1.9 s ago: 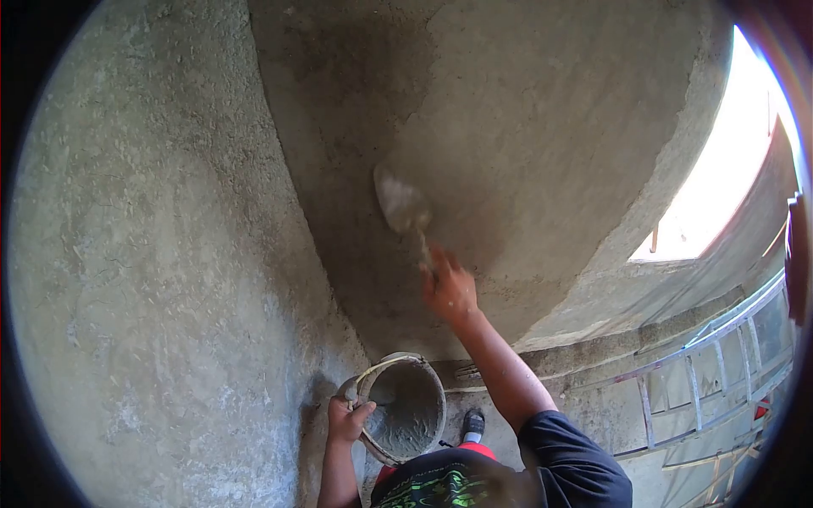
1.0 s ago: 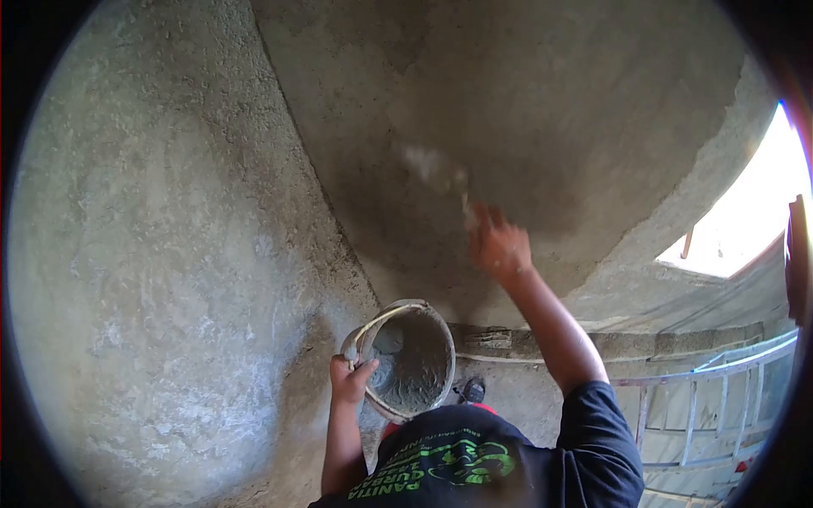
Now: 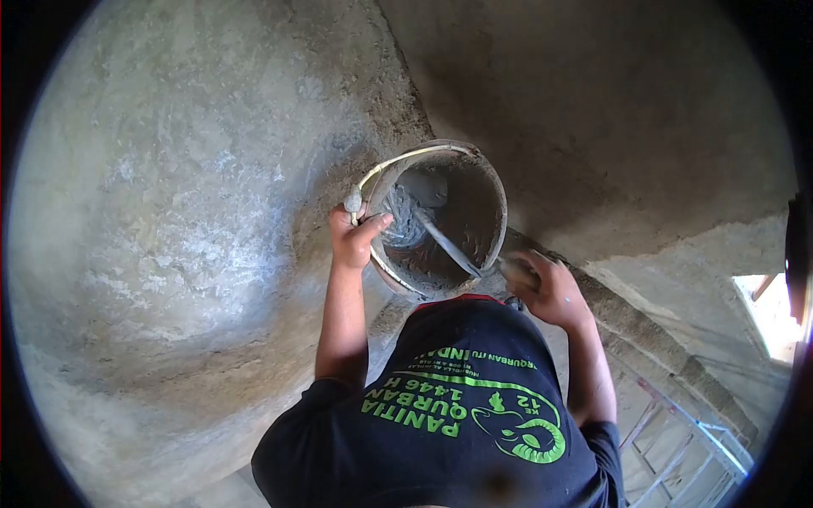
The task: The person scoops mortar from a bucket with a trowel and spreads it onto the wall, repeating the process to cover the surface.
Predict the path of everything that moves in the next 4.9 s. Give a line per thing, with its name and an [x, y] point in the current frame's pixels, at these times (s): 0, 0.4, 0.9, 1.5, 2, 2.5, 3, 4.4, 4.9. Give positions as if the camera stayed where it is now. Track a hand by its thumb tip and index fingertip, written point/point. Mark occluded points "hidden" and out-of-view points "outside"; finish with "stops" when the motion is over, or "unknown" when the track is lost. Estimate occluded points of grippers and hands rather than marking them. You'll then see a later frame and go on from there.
mortar bucket with yellow handle: [436, 221] [449, 233] [452, 244] [453, 252] [461, 249] [464, 245] [461, 241] [468, 246] [470, 250]
pointed metal trowel: [457, 254] [432, 239] [436, 229] [434, 263] [441, 250] [449, 264] [463, 240] [466, 252] [452, 266]
left hand: [386, 218]/[370, 224] [388, 219]/[378, 219] [395, 229]/[373, 230] [394, 234]/[397, 209] [403, 227]/[404, 207] [411, 220]/[416, 193] [407, 216]/[409, 201] [429, 222]/[443, 197] [434, 227]/[441, 208]
right hand: [515, 286]/[517, 257] [475, 272]/[471, 251] [469, 269]/[473, 247] [477, 293]/[476, 280] [482, 283]/[478, 262] [491, 280]/[486, 260] [504, 273]/[504, 254] [515, 279]/[517, 275] [494, 271]/[490, 272]

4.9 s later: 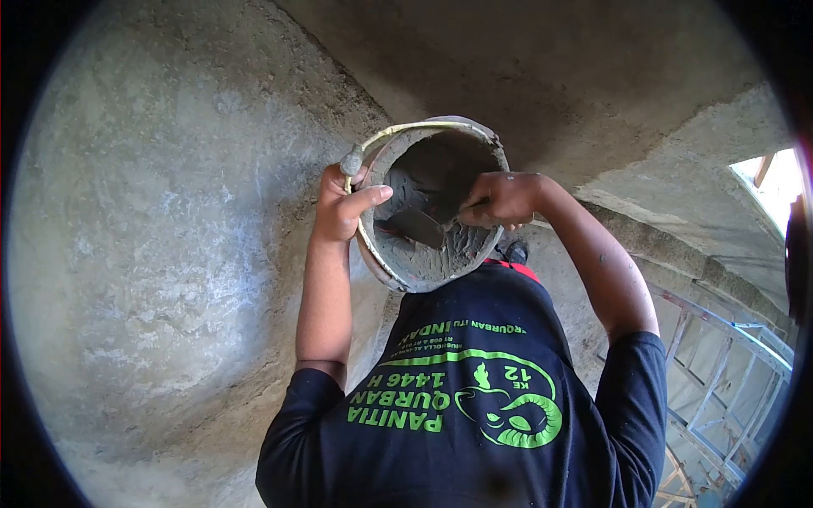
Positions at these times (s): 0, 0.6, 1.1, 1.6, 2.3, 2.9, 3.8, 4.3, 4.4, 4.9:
mortar bucket with yellow handle: [431, 204] [414, 205] [401, 211] [371, 210] [355, 213] [351, 217] [354, 229] [358, 228] [358, 226] [383, 222]
pointed metal trowel: [426, 229] [449, 209] [385, 28] outside outside outside outside [461, 126] [456, 141] [467, 164]
left hand: [384, 193]/[385, 170] [351, 202]/[342, 193] [356, 194]/[340, 201] [337, 188]/[341, 174] [325, 187]/[329, 172] [321, 195]/[324, 178] [329, 205]/[316, 209] [324, 210]/[320, 200] [322, 211]/[316, 201] [330, 210]/[315, 214]
right hand: [471, 220]/[469, 222] [507, 222]/[485, 232] [446, 98]/[447, 67] outside [402, 29]/outside [403, 64]/[428, 32] outside [482, 176]/[492, 153] [474, 197]/[481, 180] [500, 232]/[510, 205]

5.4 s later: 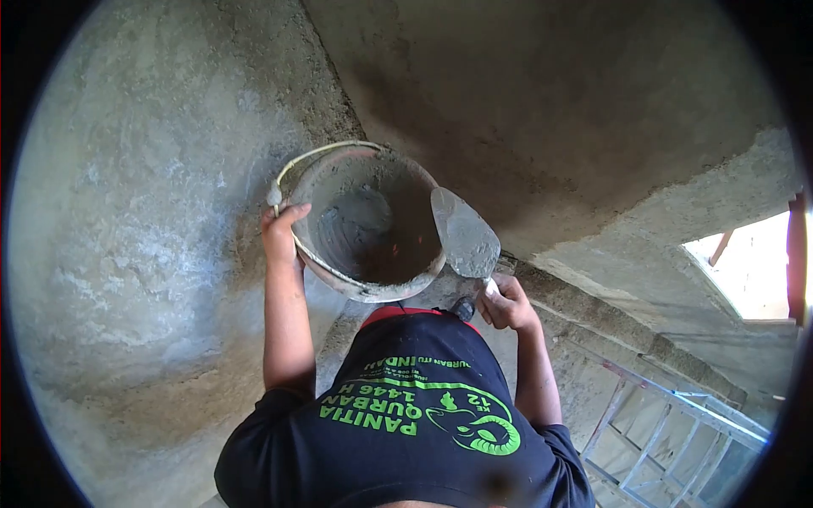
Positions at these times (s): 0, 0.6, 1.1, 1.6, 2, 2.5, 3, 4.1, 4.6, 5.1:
mortar bucket with yellow handle: [368, 222] [366, 184] [366, 202] [355, 193] [349, 225] [384, 225] [407, 227] [400, 239] [380, 238] [349, 228]
pointed metal trowel: [469, 243] [515, 258] [484, 245] [515, 250] [562, 318] [515, 285] [419, 237] [385, 255] [357, 240] [418, 198]
left hand: [303, 209]/[301, 195] [292, 168]/[289, 155] [309, 153]/[310, 144] [301, 159]/[294, 152] [295, 201]/[285, 194] [337, 199]/[326, 202] [369, 190]/[371, 182] [384, 202]/[390, 197] [349, 204]/[348, 198] [300, 207]/[288, 205]
right hand: [485, 290]/[479, 295] [520, 298]/[517, 296] [547, 265]/[542, 242] [553, 296]/[547, 297] [544, 354]/[554, 352] [511, 328]/[523, 321] [473, 263]/[471, 237] [426, 265]/[423, 253] [392, 262]/[387, 271] [463, 240]/[437, 254]

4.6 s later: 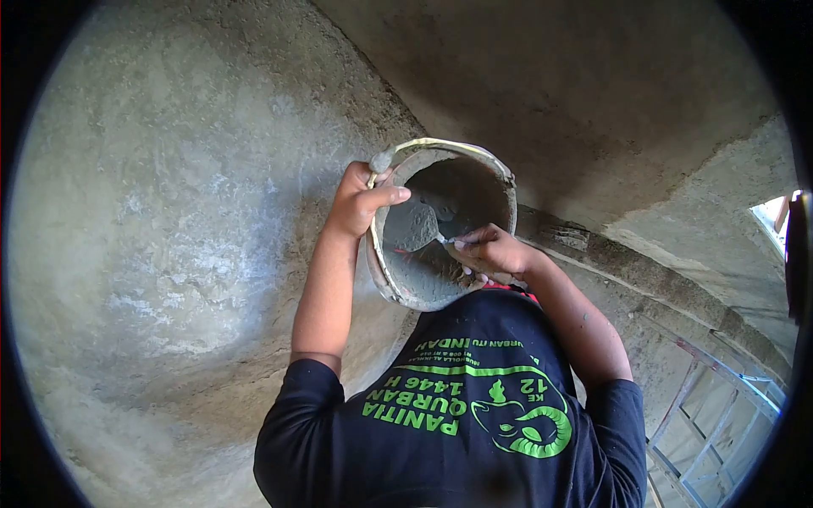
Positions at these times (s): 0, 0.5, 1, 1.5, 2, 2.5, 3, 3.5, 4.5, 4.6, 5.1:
mortar bucket with yellow handle: [440, 225] [408, 217] [391, 217] [393, 223] [390, 224] [394, 229] [392, 239] [388, 245] [413, 251] [416, 249] [433, 243]
pointed metal trowel: [418, 229] [475, 177] outside outside outside outside outside outside [477, 34] outside [520, 137]
left hand: [402, 193]/[400, 186] [355, 201]/[342, 201] [362, 199]/[357, 198] [371, 203]/[367, 202] [370, 205]/[374, 195] [374, 211]/[377, 204] [376, 220]/[380, 211] [374, 230]/[378, 214] [393, 238]/[400, 207] [396, 238]/[401, 208] [409, 236]/[391, 244]
right hand: [457, 247]/[453, 258] [527, 220]/[502, 236] [439, 88]/[451, 49] [443, 23]/outside outside [435, 35]/[453, 7] outside [488, 34]/outside [522, 109]/[523, 73] [530, 29]/outside [556, 188]/[545, 153]

